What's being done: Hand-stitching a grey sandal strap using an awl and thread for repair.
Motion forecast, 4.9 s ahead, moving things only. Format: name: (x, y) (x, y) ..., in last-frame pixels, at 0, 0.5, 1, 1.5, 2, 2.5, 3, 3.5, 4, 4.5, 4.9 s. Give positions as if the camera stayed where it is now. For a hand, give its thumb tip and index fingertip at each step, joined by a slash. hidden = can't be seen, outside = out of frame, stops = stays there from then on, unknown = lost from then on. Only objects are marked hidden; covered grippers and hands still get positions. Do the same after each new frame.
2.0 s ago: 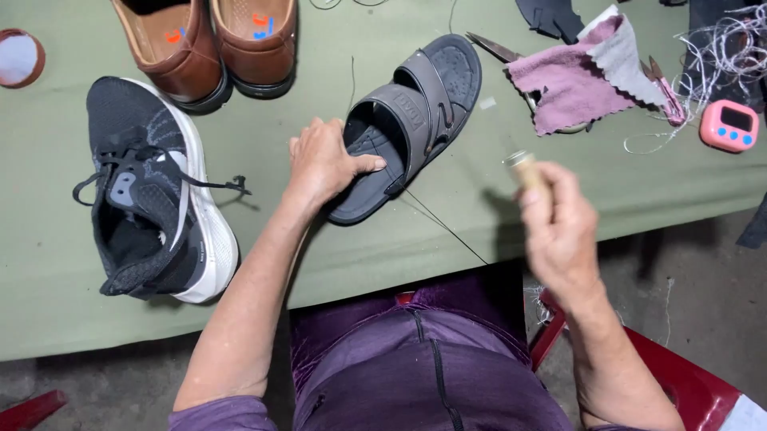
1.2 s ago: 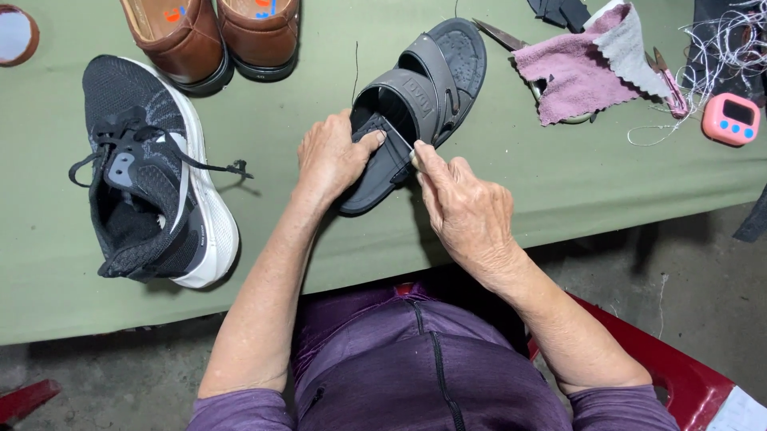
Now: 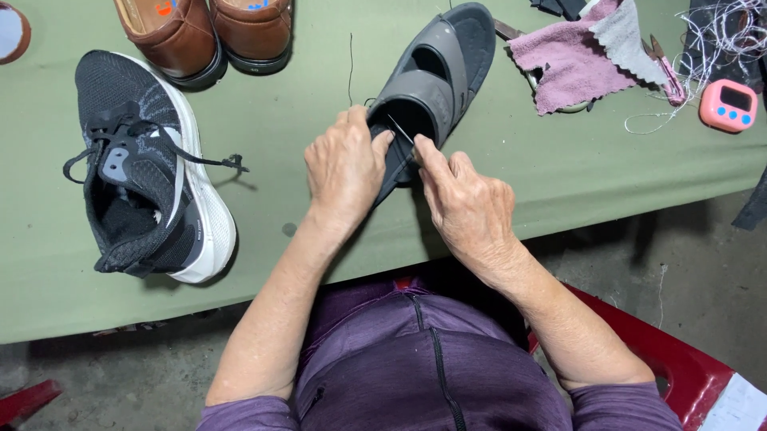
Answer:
grey two-strap sandal: (427, 99) (442, 100) (438, 91) (442, 95) (399, 108) (416, 105) (429, 101) (434, 104) (450, 111) (426, 106) (413, 108)
wooden-handled awl: (418, 152) (429, 172) (427, 165) (439, 175) (457, 171) (427, 156) (429, 153) (440, 159) (451, 179) (427, 148) (408, 136)
black thread: (351, 72) (362, 91) (359, 86) (363, 89) (358, 72) (364, 80) (368, 81) (371, 83) (377, 96) (369, 81) (363, 71)
left hand: (387, 138)/(365, 127) (389, 150)/(374, 127) (382, 145)/(374, 123) (398, 163)/(381, 137) (370, 143)/(363, 136) (368, 145)/(363, 125) (390, 122)/(367, 134) (397, 126)/(374, 131) (386, 154)/(384, 129) (389, 120)/(357, 135) (361, 107)/(349, 129)
right hand: (425, 168)/(414, 138) (427, 186)/(427, 157) (429, 180)/(430, 151) (445, 184)/(441, 159) (459, 188)/(455, 156) (433, 173)/(426, 145) (434, 169)/(427, 138) (447, 174)/(438, 145) (454, 193)/(454, 163) (431, 160)/(429, 131) (420, 146)/(414, 123)

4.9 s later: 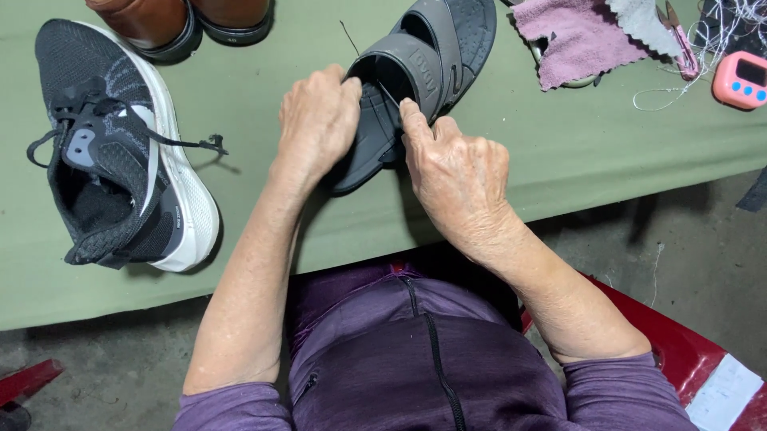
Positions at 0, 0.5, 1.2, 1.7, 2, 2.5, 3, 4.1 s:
grey two-strap sandal: (407, 84) (399, 87) (435, 92) (436, 98) (438, 99) (436, 97) (436, 111) (414, 109)
wooden-handled awl: (401, 116) (446, 134) (450, 166) (449, 174) (453, 176) (451, 182) (459, 178) (412, 146)
black thread: (352, 42) (352, 37) (365, 64) (364, 72) (365, 69) (370, 84) (375, 82) (367, 75)
left hand: (350, 83)/(338, 107) (327, 106)/(344, 83) (370, 155)/(367, 108) (381, 153)/(374, 106) (384, 158)/(376, 99) (375, 155)/(385, 163) (386, 152)/(362, 99) (379, 134)/(364, 143)
right hand: (415, 127)/(408, 101) (452, 146)/(451, 114) (458, 177)/(458, 147) (449, 185)/(449, 153) (451, 188)/(452, 156) (451, 195)/(450, 164) (462, 193)/(459, 160) (427, 168)/(411, 135)

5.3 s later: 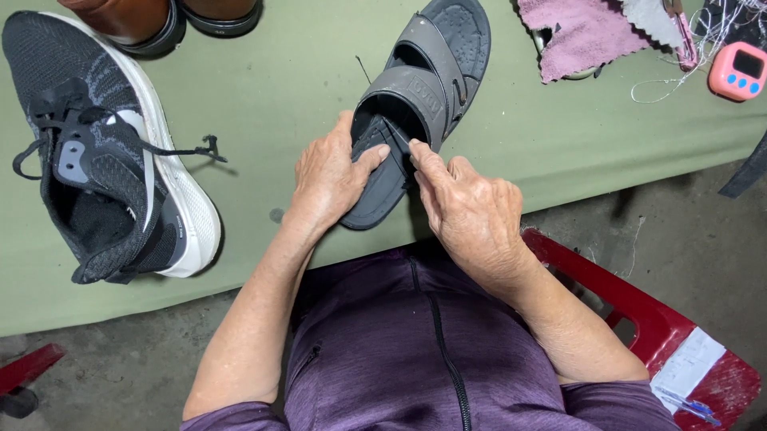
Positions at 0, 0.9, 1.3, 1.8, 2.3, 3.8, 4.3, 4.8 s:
grey two-strap sandal: (413, 105) (414, 105) (456, 90) (437, 99) (430, 92) (455, 91) (440, 89) (440, 86)
wooden-handled awl: (411, 152) (402, 143) (445, 160) (423, 133) (417, 126) (442, 142) (428, 124) (421, 116)
black thread: (364, 72) (365, 73) (379, 92) (372, 81) (370, 79) (378, 85) (374, 82) (373, 80)
left hand: (383, 151)/(359, 143) (389, 147)/(359, 135) (417, 158)/(388, 120) (404, 135)/(378, 123) (403, 126)/(375, 121) (419, 135)/(391, 113) (407, 117)/(383, 120) (409, 119)/(384, 115)
right hand: (423, 173)/(409, 141) (413, 159)/(400, 135) (443, 170)/(437, 147) (434, 152)/(423, 128) (429, 141)/(417, 129) (444, 156)/(440, 132) (444, 140)/(427, 118) (432, 129)/(422, 108)

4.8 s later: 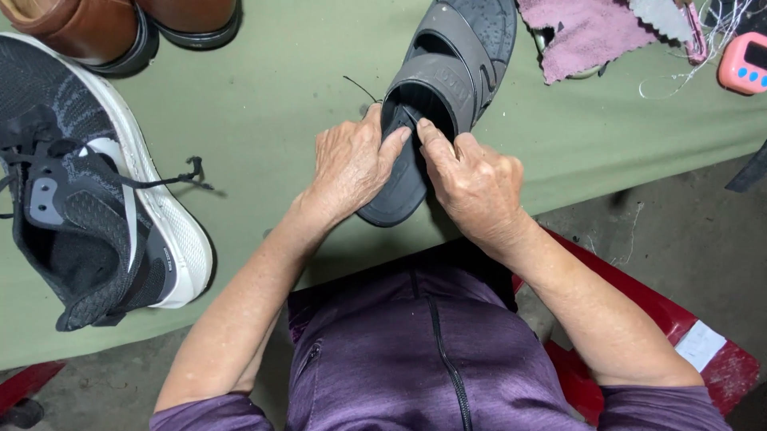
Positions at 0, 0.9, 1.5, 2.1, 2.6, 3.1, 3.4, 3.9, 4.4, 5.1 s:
grey two-strap sandal: (436, 93) (456, 98) (466, 99) (469, 109) (468, 109) (461, 126) stops
wooden-handled awl: (418, 129) (447, 158) (466, 161) (465, 165) (472, 170) (476, 178) (477, 177) (473, 175) stops
black thread: (364, 90) (372, 95) (380, 97) (383, 100) (384, 102) (393, 122) (390, 113) (354, 144) (414, 144) (417, 122)
left hand: (404, 130)/(378, 125) (421, 142)/(399, 126) (429, 147)/(403, 129) (432, 158)/(404, 126) (432, 162)/(405, 128) (385, 147)/(389, 143) (405, 166)/(409, 124) (317, 148)/(317, 159) (403, 128)/(381, 148) (448, 125)/(435, 135)
right hand: (430, 142)/(419, 122) (450, 168)/(453, 140) (457, 162)/(459, 142) (459, 171)/(460, 151) (461, 161)/(454, 152) (474, 186)/(482, 165) (473, 187)/(480, 167) (467, 184)/(472, 164) (475, 183)/(479, 167) (474, 182)/(477, 166)

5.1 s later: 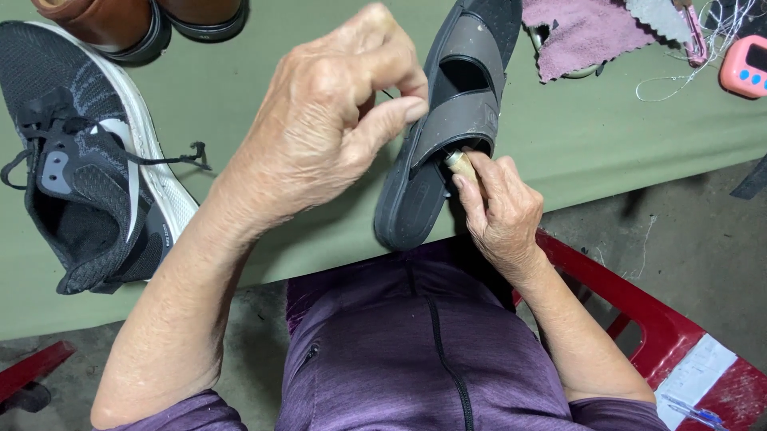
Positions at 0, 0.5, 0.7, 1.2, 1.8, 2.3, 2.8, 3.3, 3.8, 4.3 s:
black thread: (389, 96) (405, 119) (401, 118) (390, 126) (408, 105) (403, 115) (400, 118) (404, 125) (403, 112) (402, 107)
left hand: (420, 100)/(406, 109) (405, 95)/(392, 114) (414, 87)/(407, 98) (377, 139)/(352, 91) (394, 122)/(393, 124) (367, 108)/(376, 121) (382, 124)/(388, 124) (394, 134)/(397, 111) (400, 115)/(397, 120) (396, 107)/(396, 130)

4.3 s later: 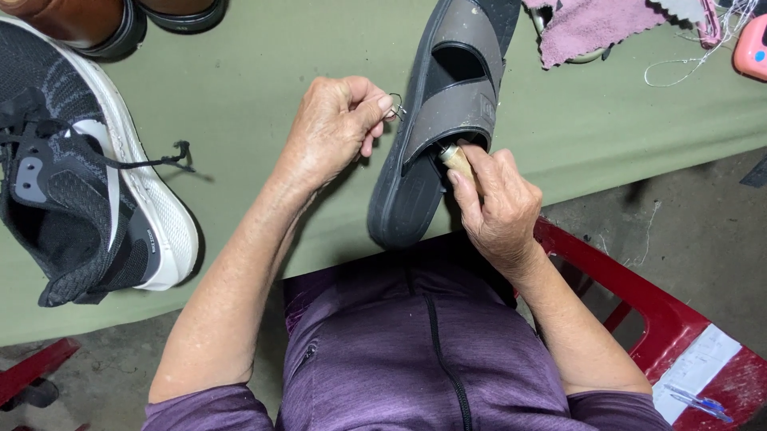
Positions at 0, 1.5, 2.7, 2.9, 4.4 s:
grey two-strap sandal: (445, 110) (444, 110) (446, 112) (446, 112) (466, 111)
black thread: (395, 102) (397, 122) (395, 122) (388, 130) (409, 122)
left hand: (389, 101)/(390, 125) (388, 143)/(394, 140) (375, 142)/(383, 133) (378, 147)/(382, 146) (432, 165)/(403, 144)
right hand: (459, 166)/(461, 150) (449, 171)/(457, 147) (451, 173)/(458, 148) (452, 173)/(459, 148) (448, 178)/(471, 170)

